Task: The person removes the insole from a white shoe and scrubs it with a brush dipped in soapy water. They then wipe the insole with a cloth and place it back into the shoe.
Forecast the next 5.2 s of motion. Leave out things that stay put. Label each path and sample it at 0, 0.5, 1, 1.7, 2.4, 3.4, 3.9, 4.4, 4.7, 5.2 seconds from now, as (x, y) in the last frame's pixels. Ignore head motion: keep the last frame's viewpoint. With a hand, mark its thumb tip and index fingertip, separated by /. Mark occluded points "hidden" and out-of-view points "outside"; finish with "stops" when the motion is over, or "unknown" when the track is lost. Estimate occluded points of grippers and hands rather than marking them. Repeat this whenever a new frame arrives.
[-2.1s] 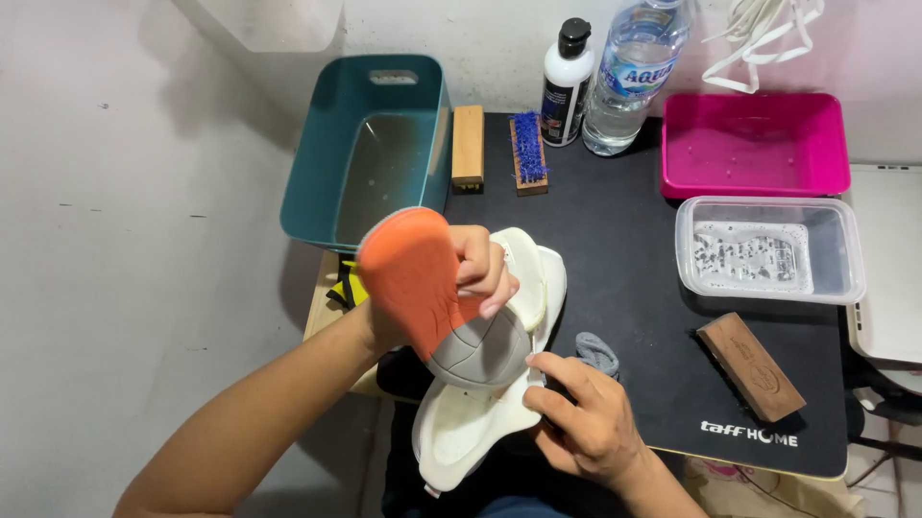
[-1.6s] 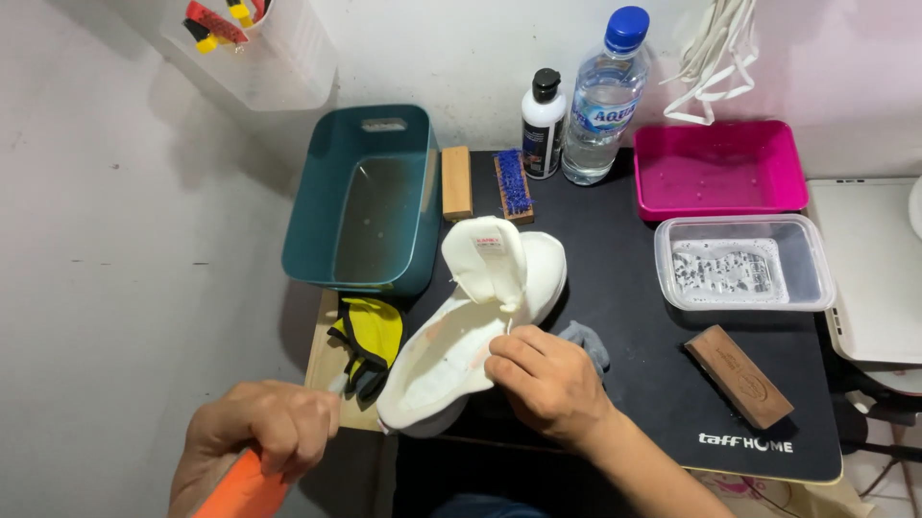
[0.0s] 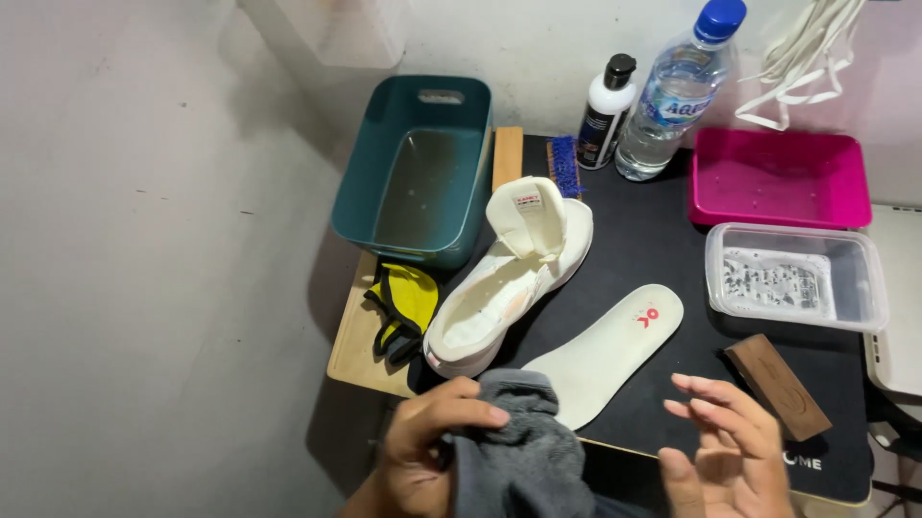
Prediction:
white insole with orange underside: (601, 360) (601, 360) (601, 360) (623, 357) (613, 362) (613, 379) (606, 369) (614, 358) (612, 360) (583, 377)
grey cloth: (519, 446) (411, 299) (410, 307) stops
brown wooden brush with black bristles: (778, 387) (778, 387) (878, 346) (781, 260) (831, 255) (843, 249) (832, 257) (823, 257) (806, 280) hidden
left hand: (497, 448)/(501, 418) (392, 344)/(409, 295) (396, 394)/(412, 394) (597, 425)/(570, 356) (575, 411)/(569, 365) (565, 411)/(576, 387) (585, 465)/(574, 392) (555, 425)/(574, 414) (559, 425)/(576, 414) (550, 425)/(563, 417)
right hand: (672, 449)/(701, 401) (770, 412)/(827, 375) (860, 369)/(900, 321) (800, 287)/(796, 255) (851, 287)/(834, 231) (871, 291)/(847, 232) (856, 242)/(841, 253) (824, 252)/(824, 249) (788, 281)/(792, 272) (588, 346)/(605, 331)

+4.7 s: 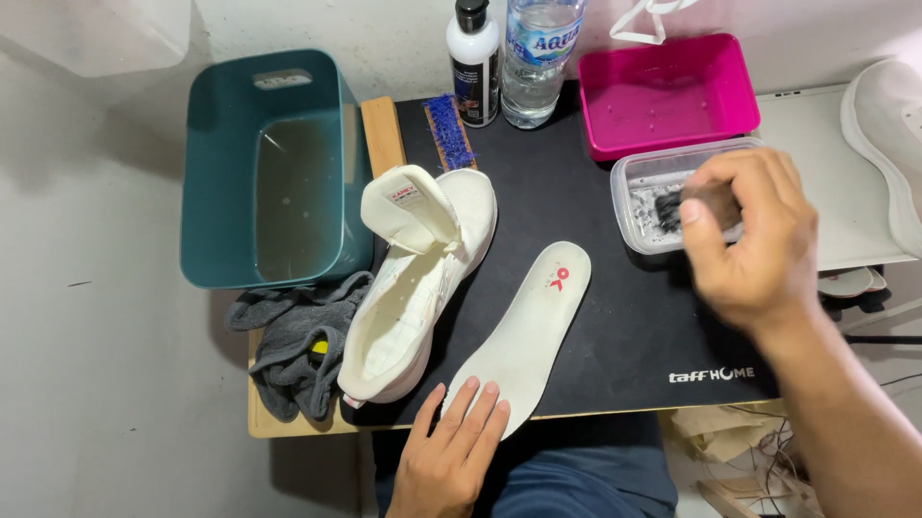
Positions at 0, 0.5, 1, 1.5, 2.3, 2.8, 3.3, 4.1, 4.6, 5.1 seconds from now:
white insole with orange underside: (524, 342) (498, 369) (527, 321) (504, 369) (479, 349) (480, 353) (472, 374) (511, 312) (482, 358) (491, 367)
left hand: (487, 427)/(505, 406) (479, 428)/(493, 413) (483, 437)/(489, 421) (480, 437)/(491, 415) (435, 436)/(439, 409) (437, 429)/(451, 409) (442, 435)/(451, 411) (445, 432)/(454, 414) (444, 440)/(452, 413) (443, 439)/(456, 418)
right hand: (680, 213)/(684, 201) (501, 328)/(515, 307) (465, 407)/(480, 380) (497, 300)/(515, 283) (450, 422)/(470, 398) (503, 340)/(519, 325) (477, 334)/(497, 318) (457, 376)/(474, 358) (475, 408)/(489, 389) (511, 333)/(536, 328)

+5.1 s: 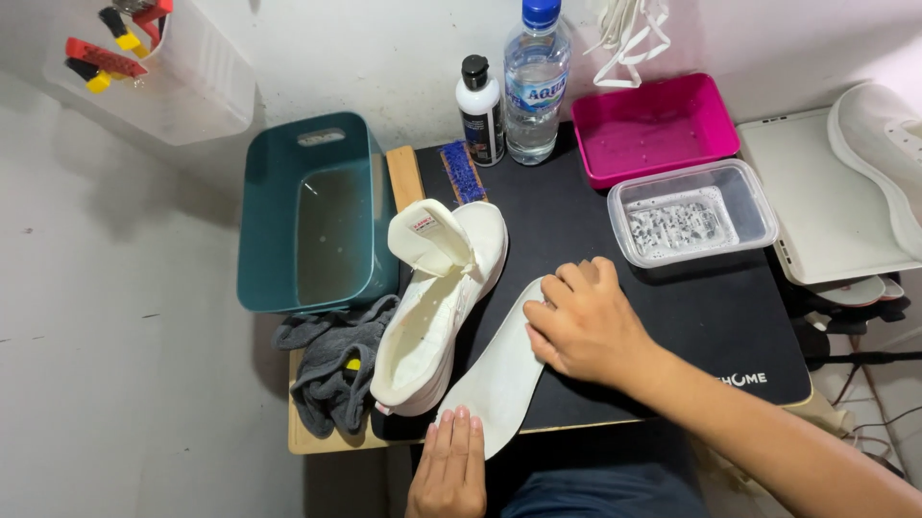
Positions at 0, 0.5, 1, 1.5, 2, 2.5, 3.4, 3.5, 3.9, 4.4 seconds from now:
white insole with orange underside: (503, 367) (498, 362) (495, 362) (503, 361) (515, 331) (487, 385) (496, 369) (490, 349) (491, 348) (501, 344)
brown wooden brush with black bristles: hidden hidden hidden hidden hidden hidden (566, 251) (530, 315) (531, 334) (511, 375)
right hand: (521, 340)/(543, 334) (500, 402)/(517, 382) (496, 409)/(515, 392) (497, 299)/(515, 288) (457, 395)/(479, 385) (478, 374)/(491, 357) (505, 321)/(516, 306) (491, 365)/(503, 356) (492, 381)/(507, 368) (486, 425)/(497, 410)

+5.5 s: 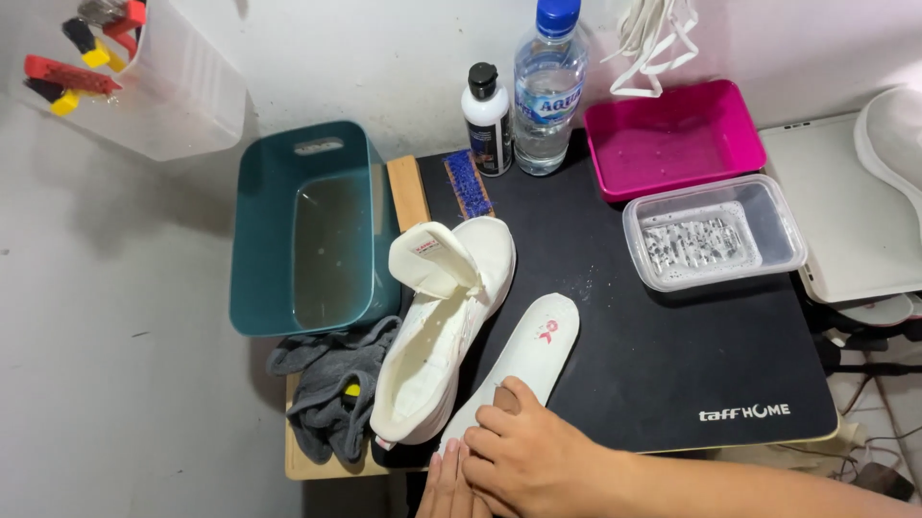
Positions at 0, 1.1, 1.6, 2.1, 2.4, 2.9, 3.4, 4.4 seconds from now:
white insole with orange underside: (521, 367) (502, 383) (513, 383) (500, 396) (514, 379) (495, 415) (507, 400) (513, 383)
brown wooden brush with black bristles: (507, 400) (548, 356) (525, 414) (559, 330) (507, 421) (542, 308) (596, 285) (519, 424)
right hand: (480, 456)/(501, 457) (507, 413)/(524, 405) (493, 459)/(518, 458) (506, 406)/(529, 401) (479, 462)/(501, 464) (488, 381)/(503, 376) (522, 344)/(541, 343) (493, 457)/(513, 455)

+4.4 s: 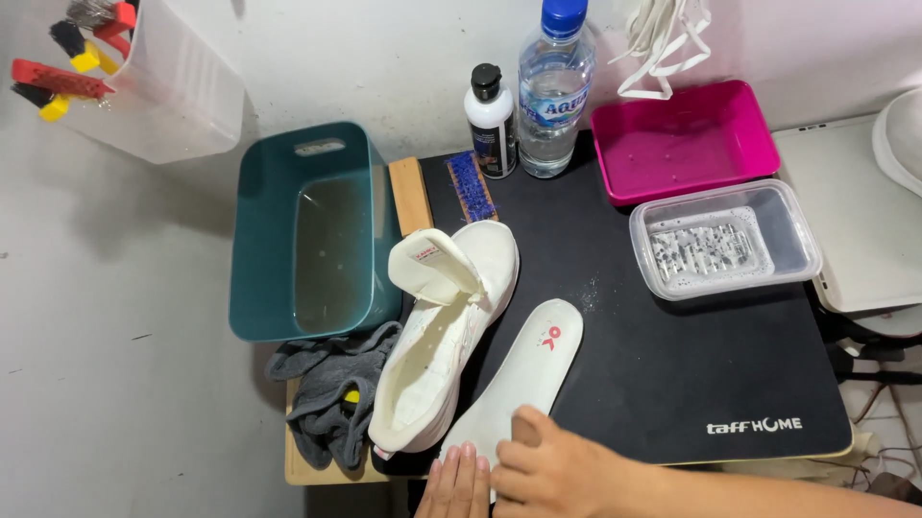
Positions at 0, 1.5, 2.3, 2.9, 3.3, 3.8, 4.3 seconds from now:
white insole with orange underside: (520, 386) (519, 377) (515, 392) (511, 434) (571, 490) (585, 448) (648, 380)
brown wooden brush with black bristles: (526, 430) (528, 418) (521, 438) (658, 452) (739, 509) outside outside
left hand: (478, 474)/(484, 453) (482, 466)/(484, 461) (471, 506)/(480, 475) outside/(466, 510) outside (527, 450)/(463, 390) (636, 477)/(589, 391)
right hand: (499, 464)/(519, 461) (491, 462)/(512, 465) (496, 497)/(517, 492) (632, 384)/(638, 419) (713, 428)/(666, 376) (704, 467)/(658, 463) (653, 482)/(611, 478)

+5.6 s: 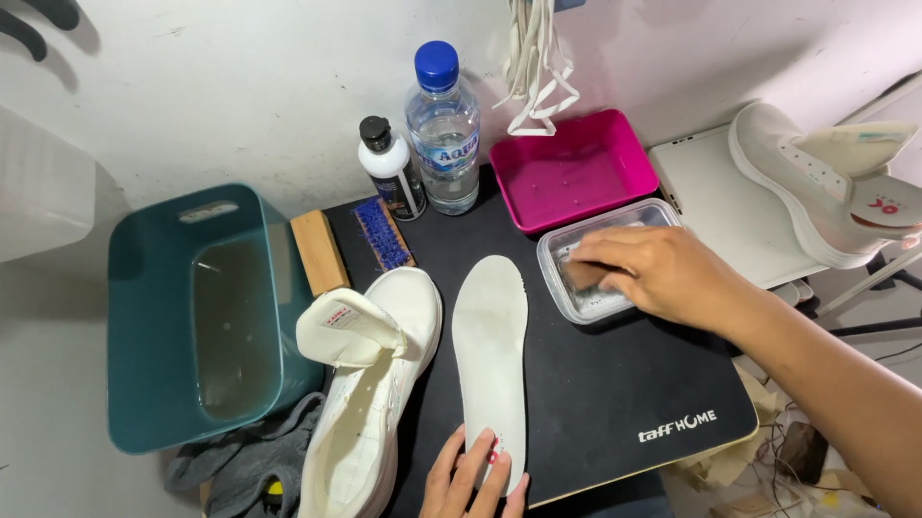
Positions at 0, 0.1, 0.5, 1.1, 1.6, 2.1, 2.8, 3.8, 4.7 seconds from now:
white insole with orange underside: (491, 367) (492, 369) (491, 370) (484, 402) (482, 421) (485, 450) (473, 446) (456, 446) (447, 448)
brown wooden brush with black bristles: (588, 272) (597, 267) (611, 263) (621, 257) (629, 254) (630, 242) (629, 251) (629, 251) hidden
left hand: (526, 477)/(506, 461) (526, 479)/(506, 461) (507, 488)/(491, 481) (508, 509)/(485, 486) outside/(481, 493) outside outside outside outside
right hand: (609, 283)/(579, 251) (614, 285)/(584, 252) (625, 281)/(604, 246) (649, 282)/(632, 234) (644, 283)/(638, 236) (646, 269)/(641, 214) (630, 250)/(635, 233) (629, 243)/(629, 237) (460, 466)/(466, 436)

